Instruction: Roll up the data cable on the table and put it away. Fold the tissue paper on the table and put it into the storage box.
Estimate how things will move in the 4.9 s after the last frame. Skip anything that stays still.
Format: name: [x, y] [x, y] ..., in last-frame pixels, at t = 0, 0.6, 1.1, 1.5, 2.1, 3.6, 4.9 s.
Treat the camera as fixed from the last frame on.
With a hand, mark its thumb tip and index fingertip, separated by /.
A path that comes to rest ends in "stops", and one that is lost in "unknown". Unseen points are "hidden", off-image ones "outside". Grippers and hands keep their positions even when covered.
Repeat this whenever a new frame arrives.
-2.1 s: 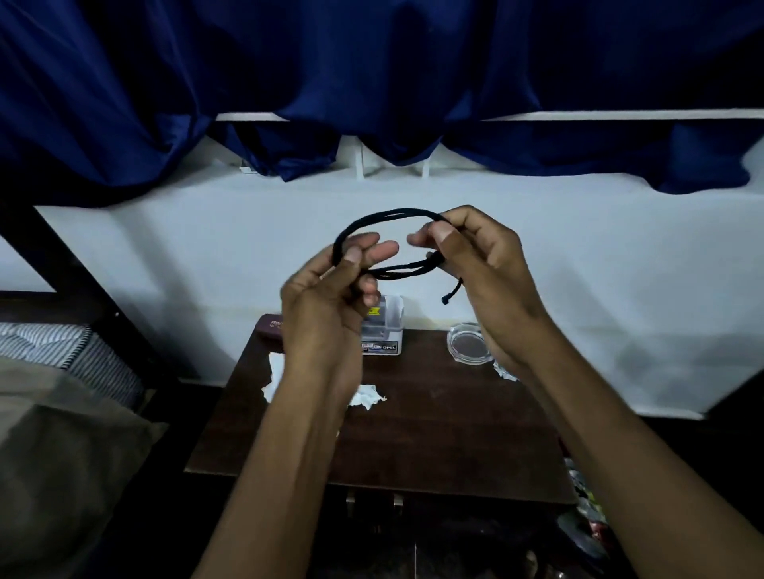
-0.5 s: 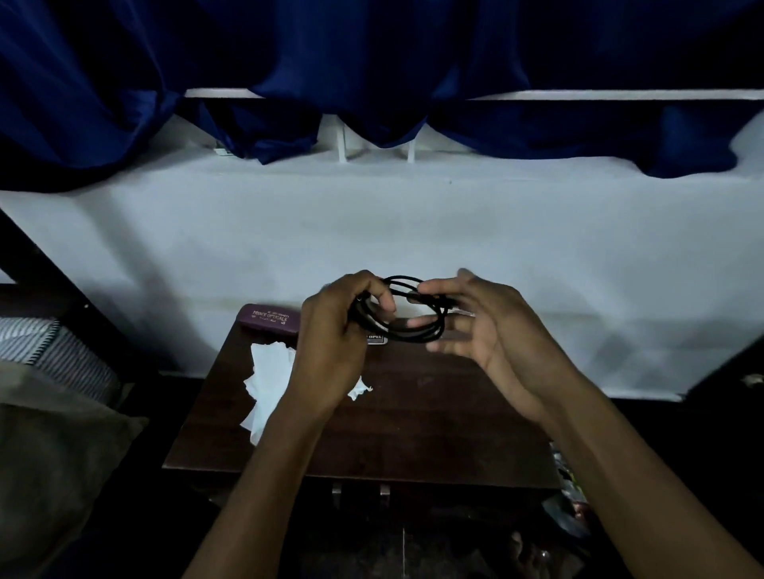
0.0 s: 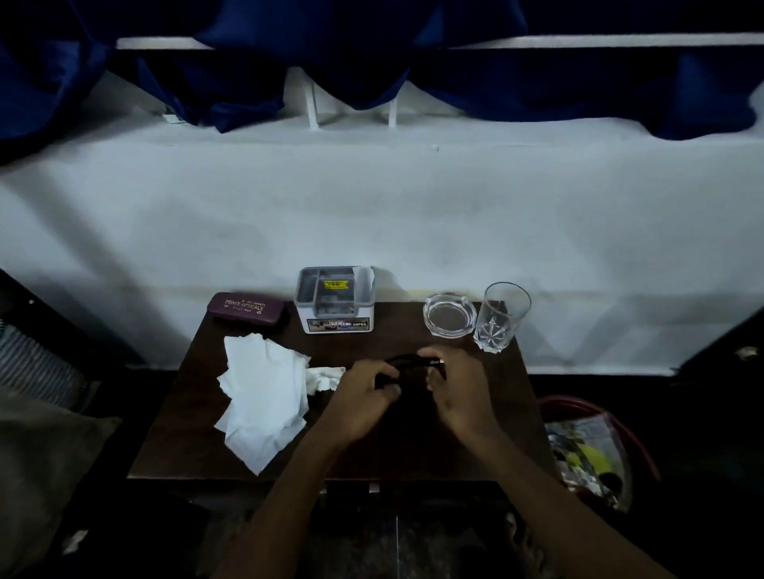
black data cable: [408, 365] [394, 313] [392, 310] [396, 306] [401, 314] stops
white tissue sheet: [265, 404] [265, 404] [265, 404] [265, 404] [265, 404] [265, 404] [298, 366]
left hand: [395, 396]/[401, 380] [385, 342]/[392, 333] [384, 329]/[390, 326] [402, 347]/[384, 316] [391, 368]/[389, 340] [229, 396]/[217, 402] [257, 384]/[256, 374]
right hand: [436, 373]/[423, 355] [407, 301]/[390, 297] [401, 299]/[385, 289] [412, 317]/[395, 303] [416, 360]/[408, 327] [327, 382]/[325, 361] [319, 356]/[319, 351]

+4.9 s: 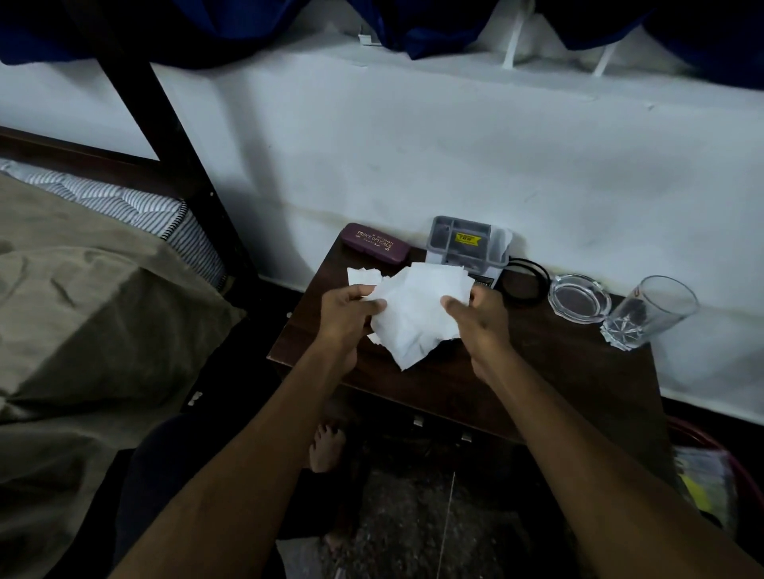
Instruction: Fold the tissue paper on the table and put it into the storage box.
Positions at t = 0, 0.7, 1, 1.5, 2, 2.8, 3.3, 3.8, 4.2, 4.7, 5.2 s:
white tissue sheet: [424, 302] [445, 311] [451, 324] [493, 326] [513, 289] [421, 347] [457, 370] [517, 357] [516, 336] [524, 365] [456, 392]
white tissue sheet: hidden [391, 339] [381, 333] [372, 333] [416, 304] hidden hidden hidden hidden hidden hidden
white tissue sheet: hidden hidden hidden [432, 343] [451, 331] [451, 331] [451, 331] [451, 331] [445, 341] [467, 386] [441, 387]
left hand: [383, 309]/[382, 299] [388, 340]/[374, 333] [369, 337]/[364, 339] [356, 325]/[357, 335] [399, 308]/[404, 298] [408, 343]/[407, 330] [435, 349]/[437, 347] [414, 337]/[408, 343] [419, 346]/[408, 338] [433, 379]/[434, 368] [443, 369]/[443, 380]
right hand: [445, 298]/[446, 293] [446, 323]/[445, 304] [460, 331]/[466, 318] [520, 327]/[518, 329] [517, 313]/[519, 308] [450, 331]/[461, 324] [462, 364]/[458, 349] [517, 358]/[520, 341] [525, 326]/[521, 309] [530, 364]/[511, 345] [463, 380]/[465, 370]

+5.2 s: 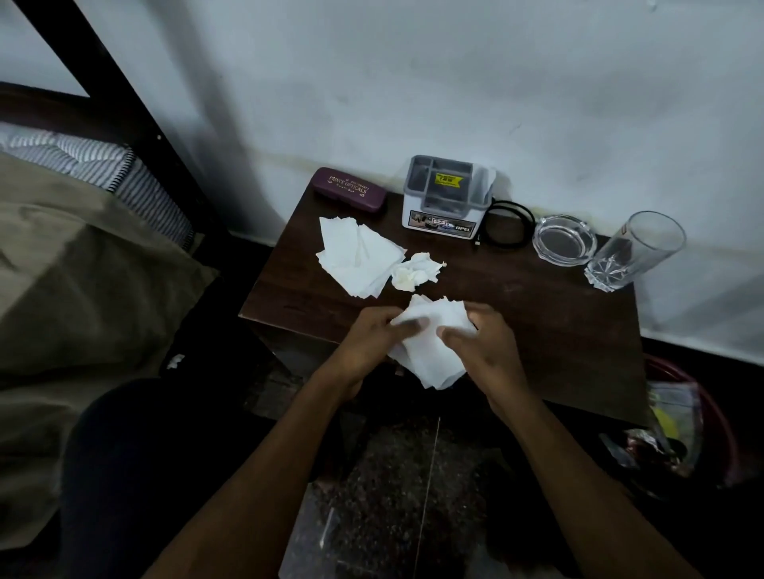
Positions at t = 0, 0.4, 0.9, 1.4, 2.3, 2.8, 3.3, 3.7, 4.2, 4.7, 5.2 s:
white tissue sheet: [436, 340] [439, 319] [443, 314] [494, 272] [428, 298] [433, 253] [445, 236] [488, 141] [495, 176] [482, 179] [483, 186]
white tissue sheet: [408, 334] [415, 345] [405, 309] [422, 317] hidden hidden hidden hidden hidden hidden hidden
left hand: [421, 318]/[422, 330] [416, 318]/[429, 307] [407, 312]/[419, 304] [394, 314]/[407, 307] [408, 297]/[409, 283] [421, 209]/[431, 239] [444, 176]/[455, 210] [415, 192]/[420, 212] [416, 197]/[423, 217] [416, 196]/[424, 216] [358, 209]/[350, 217]
right hand: [442, 328]/[444, 318] [449, 313]/[441, 299] [463, 299]/[457, 303] [513, 276]/[506, 265] [459, 268]/[433, 272] [421, 264]/[432, 243] [447, 257]/[439, 218] [516, 146]/[501, 136] [532, 159]/[500, 163] [501, 164]/[488, 157] [507, 188]/[488, 175]

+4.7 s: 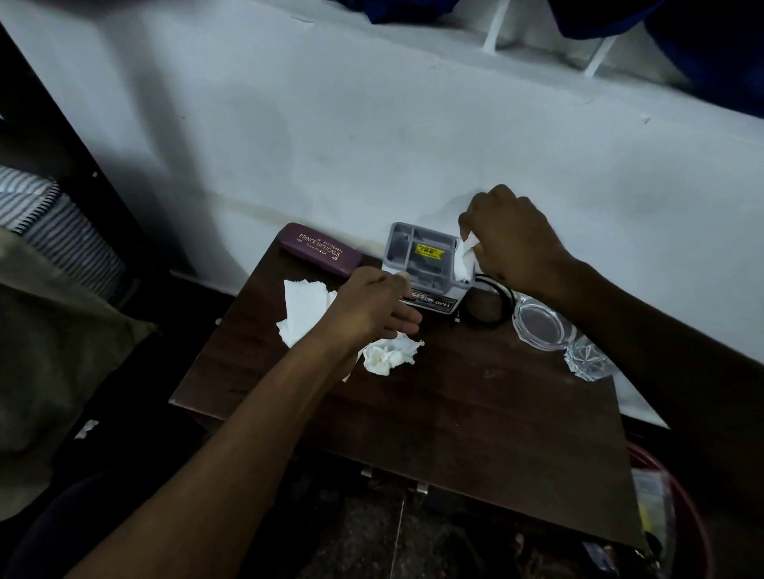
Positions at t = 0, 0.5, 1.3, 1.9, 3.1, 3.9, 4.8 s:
white tissue sheets: [313, 316] [313, 316] [333, 344] [365, 317] [407, 338] [436, 252] [423, 215]
white tissue sheet: [300, 298] [306, 295] [316, 290] [268, 302] [270, 325] stops
left hand: [400, 276]/[407, 296] [332, 282]/[322, 289] [315, 326]/[303, 329] [253, 316]/[254, 318] [377, 344]/[385, 317] [377, 281]/[400, 246] [317, 240]/[329, 228]
right hand: [488, 245]/[474, 235] [492, 269]/[473, 253] [334, 332]/[360, 306] [375, 305]/[378, 289] [441, 350]/[434, 328] [430, 247]/[444, 225] [426, 231]/[427, 223]

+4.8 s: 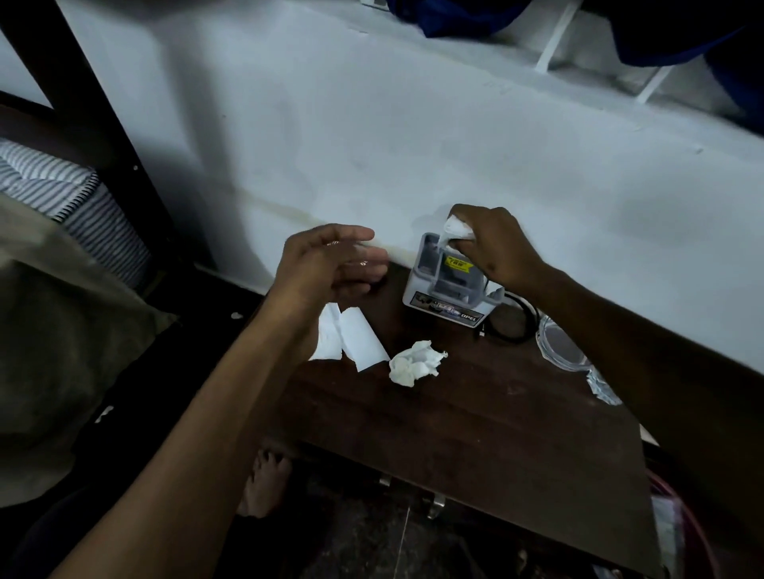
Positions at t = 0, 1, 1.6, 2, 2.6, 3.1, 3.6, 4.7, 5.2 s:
white tissue sheets: [457, 229] hidden [466, 246] stops
white tissue sheet: [327, 334] [327, 334] [315, 340] [323, 325] [394, 300] [497, 341] [461, 374] [431, 378] [469, 320]
white tissue sheet: [362, 339] [362, 339] [362, 339] [362, 339] [362, 339] [375, 368] [410, 394] [409, 439] hidden
left hand: [358, 251]/[369, 239] [307, 299]/[289, 285] [308, 309]/[309, 304] [324, 297]/[332, 293] [324, 289]/[326, 270] [370, 327]/[352, 328] [397, 336]/[358, 342] [378, 273]/[337, 321] [425, 305]/[421, 300]
right hand: [458, 245]/[460, 237] [435, 246]/[439, 219] [340, 337]/[344, 313] [351, 305]/[361, 282] [401, 289]/[407, 270] [494, 327]/[499, 305] [455, 342]/[451, 323] [425, 367]/[415, 341] [450, 266]/[458, 259]

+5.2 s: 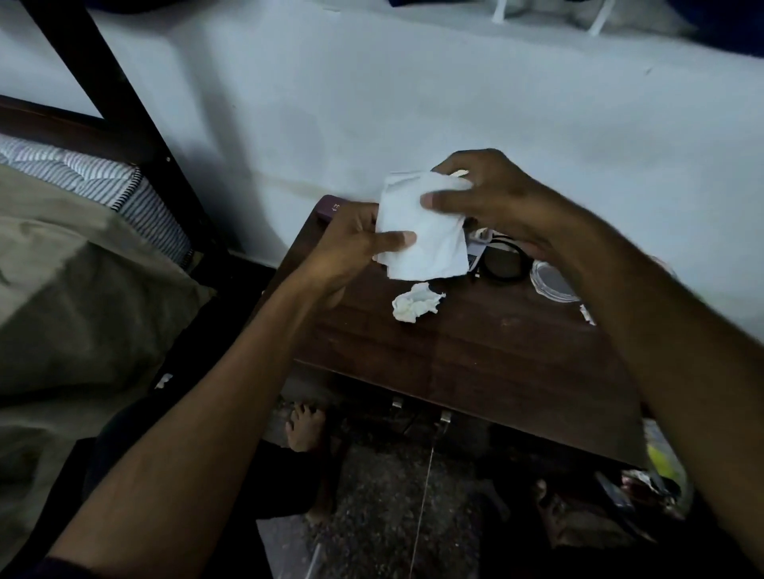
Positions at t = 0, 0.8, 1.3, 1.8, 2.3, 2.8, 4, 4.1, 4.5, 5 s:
white tissue sheet: [424, 224] [450, 248] [490, 260] [460, 277] [498, 219] [436, 246] [437, 247] [438, 251] [442, 264] [430, 188]
crumpled white tissue: [417, 303] [417, 303] [435, 290] [420, 252] [421, 238] [396, 210] [424, 281] [427, 276] [440, 257] [448, 165]
left hand: [408, 238]/[407, 236] [399, 247]/[405, 256] [428, 280]/[425, 287] [415, 250]/[422, 258] [406, 218]/[405, 243] [394, 225]/[402, 235] [411, 249]/[419, 234] [416, 248]/[415, 235] [405, 270]/[418, 259] [408, 171]/[420, 173]
right hand: [424, 200]/[432, 195] [461, 248]/[458, 238] [499, 265]/[487, 247] [472, 272]/[462, 261] [504, 227]/[494, 212] [452, 239]/[441, 217] [443, 253]/[439, 237] [447, 253]/[442, 241] [454, 270]/[447, 251] [468, 144]/[469, 155]

